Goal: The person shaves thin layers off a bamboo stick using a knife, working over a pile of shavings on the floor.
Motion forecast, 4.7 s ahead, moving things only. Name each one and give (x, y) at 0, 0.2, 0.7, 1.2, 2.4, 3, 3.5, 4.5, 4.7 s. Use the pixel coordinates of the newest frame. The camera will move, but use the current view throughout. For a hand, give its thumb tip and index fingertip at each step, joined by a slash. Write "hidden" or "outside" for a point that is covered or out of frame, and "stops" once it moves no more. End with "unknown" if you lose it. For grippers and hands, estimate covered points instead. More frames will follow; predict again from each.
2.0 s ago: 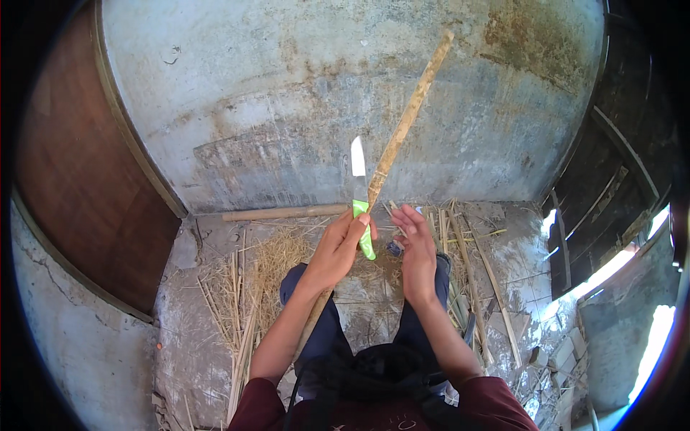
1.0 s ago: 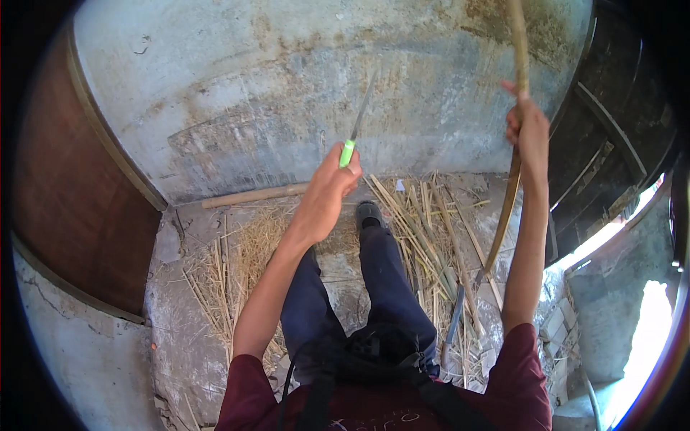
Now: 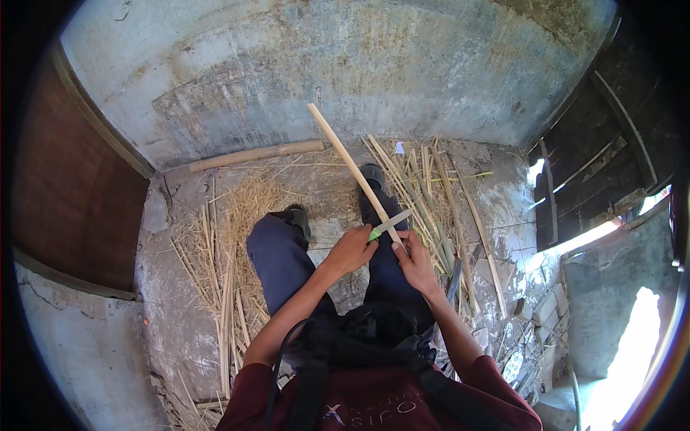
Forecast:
green-handled knife: (386, 226) (382, 227) (386, 223) (388, 204) (395, 222) (400, 226) (403, 224) (390, 210) (394, 213)
long bamboo stick: (379, 211) (377, 211) (379, 209) (382, 190) (392, 210) (398, 212) (403, 212) (389, 197) (392, 200)
left hand: (376, 241)/(367, 235) (376, 243)/(368, 239) (381, 237)/(373, 239) (385, 219)/(374, 218) (390, 231)/(375, 234) (392, 233)/(380, 234) (392, 228)/(382, 230) (386, 221)/(375, 222) (386, 220)/(375, 220)
right hand: (395, 245)/(398, 236) (395, 245)/(397, 237) (391, 236)/(395, 226) (396, 231)/(396, 215) (408, 247)/(410, 235) (414, 251)/(416, 236) (416, 257)/(418, 245) (403, 235)/(406, 222) (408, 239)/(411, 226)

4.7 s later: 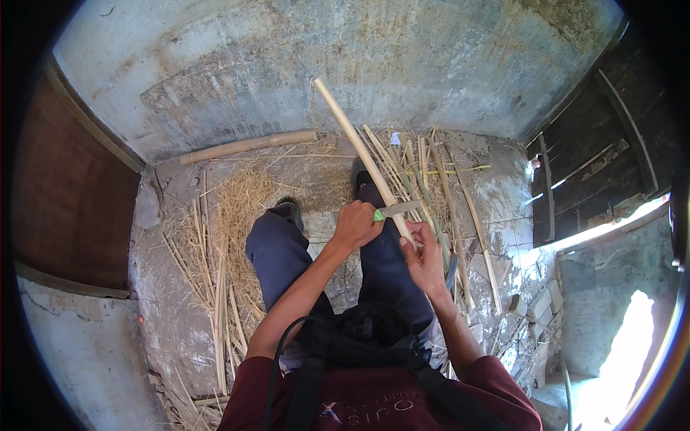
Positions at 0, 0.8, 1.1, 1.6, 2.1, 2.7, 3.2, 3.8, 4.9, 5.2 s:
green-handled knife: (389, 211) (381, 204) (380, 205) (385, 208) (383, 206) (380, 198) (381, 199) (383, 202) (382, 198) (364, 169)
long bamboo stick: (388, 199) (385, 195) (386, 195) (392, 195) (402, 213) (413, 231) (426, 250) (434, 256) (437, 267) (429, 258)
left hand: (381, 219)/(369, 218) (377, 211)/(367, 216) (376, 213)/(366, 215) (379, 214)/(368, 216) (379, 211)/(365, 214) (377, 208)/(362, 211) (377, 208)/(363, 212) (377, 207)/(366, 211) (373, 204)/(362, 207) (360, 181)/(350, 185)
right hand: (404, 241)/(407, 228) (406, 231)/(410, 219) (404, 226)/(407, 213) (408, 232)/(412, 222) (411, 248)/(416, 238) (431, 280)/(436, 270) (448, 309)/(453, 299) (457, 314)/(461, 306) (452, 322)/(456, 314) (450, 313)/(452, 308)

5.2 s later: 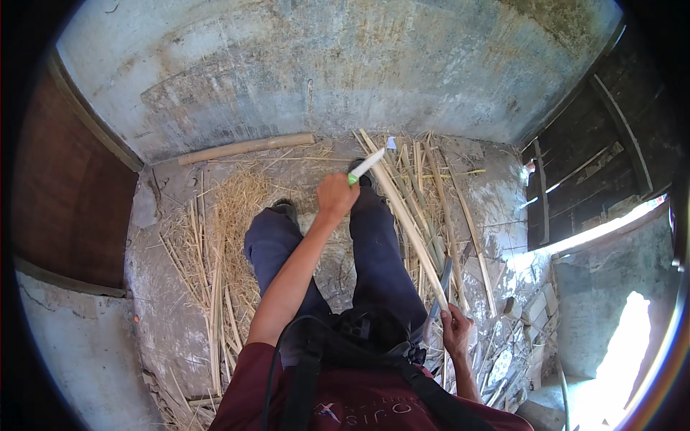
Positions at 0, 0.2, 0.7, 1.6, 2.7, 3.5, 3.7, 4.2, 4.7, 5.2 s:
green-handled knife: (360, 170) (358, 163) (388, 188) (379, 199) (383, 202) (381, 201) (381, 201) (379, 200) (382, 206) (380, 201)
long bamboo stick: (424, 259) (421, 255) (413, 204) (387, 186) (388, 191) (403, 210) (394, 186) (383, 182) (392, 195) (398, 205)
left hand: (356, 182)/(346, 186) (353, 173)/(343, 177) (382, 196)/(367, 197) (375, 205)/(362, 209) stops
right hand: (445, 313)/(447, 308) (444, 310)/(445, 304) (425, 248)/(423, 240) (405, 221)/(408, 212) (404, 227)/(404, 219) (418, 248)/(416, 247) (409, 221)/(400, 223) (400, 210)/(392, 218) (410, 228)/(401, 238) (417, 239)/(415, 243)

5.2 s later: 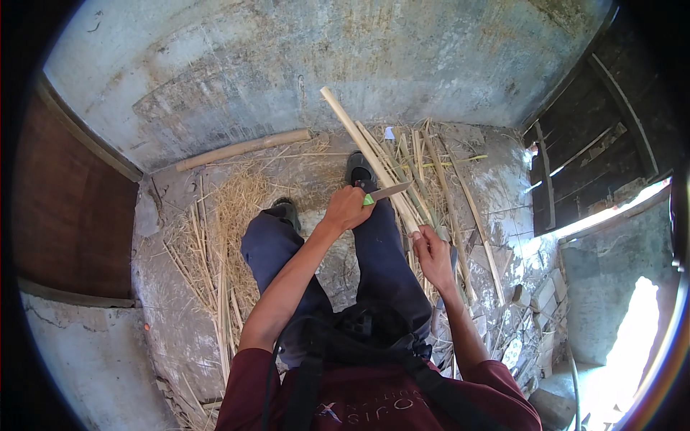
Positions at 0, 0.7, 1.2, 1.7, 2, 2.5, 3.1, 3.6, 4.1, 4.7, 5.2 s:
long bamboo stick: (396, 199) (383, 174) (389, 182) (392, 184) (399, 199) (409, 224) (435, 254) (427, 246) (417, 218) (401, 203) (395, 199)
right hand: (417, 234)/(415, 237) (404, 206)/(401, 206) (408, 216)/(405, 219) (411, 221)/(409, 225) (416, 233)/(414, 237) (431, 264)/(428, 269) (465, 299)/(459, 307) (457, 293)/(451, 293) (438, 259)/(429, 263) (418, 235)/(411, 244) (417, 232)/(414, 229)

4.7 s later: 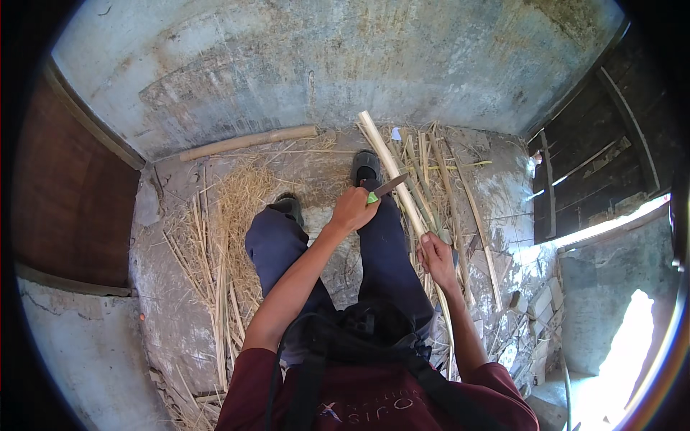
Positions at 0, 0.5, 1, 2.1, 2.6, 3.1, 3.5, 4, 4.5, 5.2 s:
green-handled knife: (379, 193) (379, 193) (382, 196) (384, 196) (380, 192) (366, 179) (376, 166) (358, 161) (372, 169) (379, 194)
long bamboo stick: (408, 204) (402, 200) (409, 211) (428, 241) (437, 273) (468, 245) (433, 227) (453, 212) (418, 193) (397, 196)
left hand: (378, 200)/(364, 206) (378, 200)/(366, 205) (377, 201)/(365, 206) (377, 201)/(364, 204) (376, 200)/(362, 204) (373, 194)/(361, 204) (371, 180)/(360, 175) (356, 180)/(345, 181) (376, 185)/(368, 195) (380, 209)/(368, 210)
right hand: (424, 237)/(415, 245) (422, 234)/(419, 230) (429, 248)/(428, 244) (446, 286)/(443, 284) (450, 315)/(444, 316) (468, 284)/(458, 285) (450, 269)/(449, 266) (459, 252)/(457, 251) (436, 230)/(432, 230) (413, 229)/(414, 215)

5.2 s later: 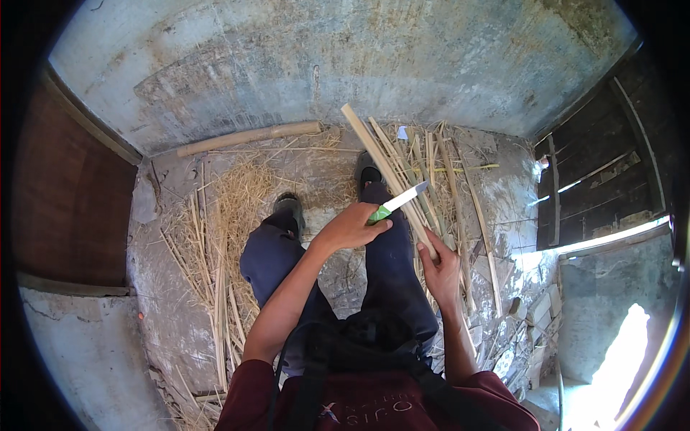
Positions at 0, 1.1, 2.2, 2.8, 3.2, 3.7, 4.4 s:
long bamboo stick: (408, 210) (390, 199) (394, 196) (394, 195) (396, 197) (397, 199) (406, 216)
right hand: (423, 246)/(425, 230) (412, 241)/(411, 226) (412, 231)/(413, 220) (413, 233)/(413, 221) (416, 235)/(415, 221) (417, 239)/(418, 226) (424, 253)/(424, 241)

